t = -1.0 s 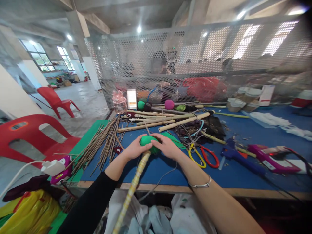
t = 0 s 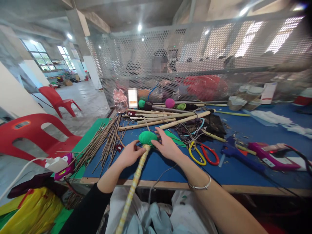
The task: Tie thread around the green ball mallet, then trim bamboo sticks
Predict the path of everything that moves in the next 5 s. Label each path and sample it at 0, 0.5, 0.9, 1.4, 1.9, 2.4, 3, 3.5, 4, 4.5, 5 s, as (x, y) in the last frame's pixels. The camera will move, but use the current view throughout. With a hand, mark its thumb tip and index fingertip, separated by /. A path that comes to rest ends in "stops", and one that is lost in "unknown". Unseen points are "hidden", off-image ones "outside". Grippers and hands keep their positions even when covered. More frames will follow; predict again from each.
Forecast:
long grey thread: (163, 173) (163, 173) (163, 173) (163, 173) (183, 150) (170, 121) (166, 136) (162, 139) hidden hidden hidden
short grey thread piece: hidden hidden hidden hidden hidden hidden hidden hidden (153, 155) (157, 157) (161, 160)
left hand: (146, 148)/(144, 144) (145, 146)/(144, 151) (145, 149)/(146, 154) (151, 150)/(145, 143) (177, 163)/(176, 167) (111, 77)/(112, 80) (103, 98)/(102, 99) (145, 134)/(138, 137) (156, 164)/(154, 165) (167, 190)/(165, 189) (149, 149)/(154, 145)
right hand: (154, 139)/(155, 128) (193, 152)/(195, 150) (200, 153)/(204, 150) (206, 155)/(202, 148) (200, 138)/(196, 140) (189, 117)/(179, 106) (173, 78)/(169, 82) (168, 142)/(168, 141) (159, 126)/(158, 125) (152, 153)/(160, 142) (201, 159)/(200, 152)

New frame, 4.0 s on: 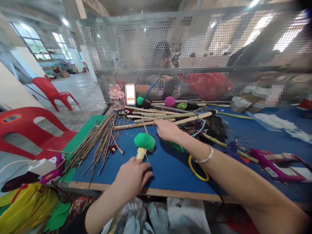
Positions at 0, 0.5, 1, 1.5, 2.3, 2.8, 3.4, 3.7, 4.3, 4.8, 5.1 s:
green ball mallet with bamboo handle: (139, 159) (137, 160) (135, 163) (134, 163) (133, 162) (135, 164) (136, 164) (139, 165) (138, 162) (140, 163) (141, 160)
scissors with red and yellow handles: (196, 165) (196, 165) (195, 156) (196, 156) (222, 172) (197, 185) (162, 175) (159, 168) (188, 168) (197, 146) (192, 148)
short grey thread piece: (148, 160) (152, 163) (157, 166) (158, 166) (155, 162) (146, 160) (134, 174) (131, 175) (119, 147) hidden hidden
left hand: (150, 172)/(149, 171) (161, 204)/(159, 201) (144, 153)/(150, 149) (144, 151)/(146, 151) (143, 149)/(145, 147) (139, 148)/(143, 150) (130, 151)/(135, 153) (130, 155)/(136, 161) (118, 143)/(114, 127) (144, 161)/(138, 153) (147, 156)/(146, 157)
right hand: (157, 127)/(155, 126) (147, 158)/(156, 146) (199, 166)/(198, 157) (200, 164)/(202, 157) (226, 183)/(214, 166) (194, 199)/(181, 172) (173, 166)/(154, 178) (169, 157)/(158, 183) (181, 171)/(174, 163) (193, 152)/(201, 146) (191, 147)/(196, 146)

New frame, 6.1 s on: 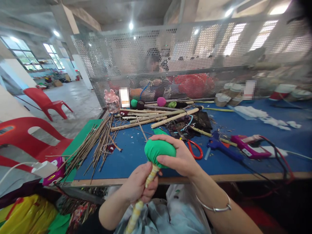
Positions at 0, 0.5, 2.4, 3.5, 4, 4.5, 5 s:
green ball mallet with bamboo handle: (151, 177) (153, 178) (120, 140) (122, 146) (126, 143) (129, 149) (137, 161)
long grey thread: hidden hidden (179, 92) (139, 140) (153, 146) (154, 153) (155, 155)
left hand: (150, 160)/(160, 174) (155, 166)/(162, 179) (124, 136)/(117, 128) (119, 130)/(120, 131) (128, 130)/(128, 137) (129, 135)/(136, 146) (136, 140)/(134, 148)
right hand: (158, 158)/(152, 140) (166, 168)/(158, 144) (188, 54)/(180, 64) (138, 139)/(138, 147) (141, 130)/(140, 133) (146, 137)/(146, 140) (154, 136)/(153, 139)

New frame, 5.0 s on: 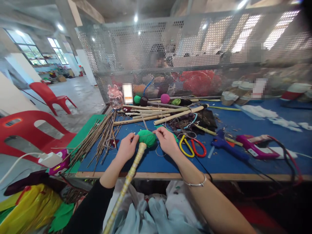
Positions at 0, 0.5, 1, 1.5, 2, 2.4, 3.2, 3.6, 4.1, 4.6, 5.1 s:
green ball mallet with bamboo handle: (139, 156) (140, 155) (140, 155) (141, 156) (150, 178) (139, 163) (141, 168) (134, 166) (141, 169) (140, 165) (146, 177)
long grey thread: (157, 151) (155, 145) (156, 146) (157, 145) (149, 142) (150, 153) (145, 153) (155, 154) (139, 152) (166, 147) (144, 146)
left hand: (138, 136)/(136, 143) (138, 141)/(137, 146) (139, 144)/(138, 148) (142, 142)/(141, 149) (154, 161)/(155, 167) (138, 150)/(140, 157) (143, 155)/(141, 162) (133, 148)/(135, 153) (147, 164)/(139, 172) (146, 157)/(135, 166) (153, 167)/(143, 173)
right hand: (157, 132)/(156, 135) (155, 145)/(159, 149) (157, 146)/(155, 139) (157, 147)/(154, 139) (151, 145)/(152, 146) (153, 153)/(157, 159) (149, 147)/(155, 150) (156, 152)/(169, 162) (145, 148)/(157, 150) (159, 155)/(170, 165) (146, 146)/(153, 146)

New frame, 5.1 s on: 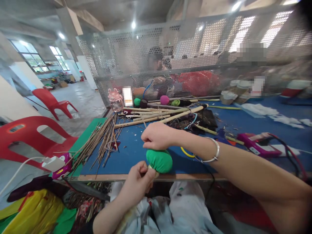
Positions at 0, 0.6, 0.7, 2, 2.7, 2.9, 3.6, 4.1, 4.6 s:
green ball mallet with bamboo handle: (148, 178) (136, 174) (147, 188) (144, 164) (148, 161) (148, 163) (141, 163) (133, 169) (149, 184)
long grey thread: (145, 147) (154, 163) hidden hidden (165, 136) (166, 136) (160, 161) (165, 141) (148, 153)
left hand: (155, 168)/(144, 174) (139, 159)/(141, 165) (149, 172)/(149, 175) (138, 143)/(139, 157) (160, 151)/(156, 139) (157, 157)/(151, 137) (149, 152)/(145, 144) (137, 155)/(141, 160) (158, 171)/(158, 166)
right hand: (147, 147)/(154, 147) (152, 159)/(160, 165) (150, 161)/(158, 161) unknown

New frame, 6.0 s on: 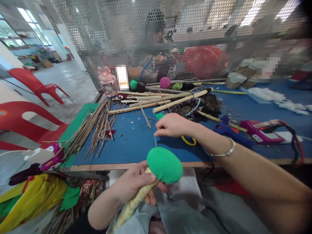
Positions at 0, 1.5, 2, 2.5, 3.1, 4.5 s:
green ball mallet with bamboo handle: (145, 187) (133, 165) (144, 176) (155, 187) (136, 176) (118, 151)
long grey thread: (156, 141) (164, 131) (173, 123) (155, 147) (168, 132) (152, 157)
left hand: (155, 171)/(161, 171) (132, 150)/(141, 161) unknown
right hand: (153, 137)/(163, 137) (154, 149)/(161, 152) (154, 145)/(156, 134) (150, 137)/(152, 139) (155, 153)/(154, 153) (128, 129)/(115, 88)

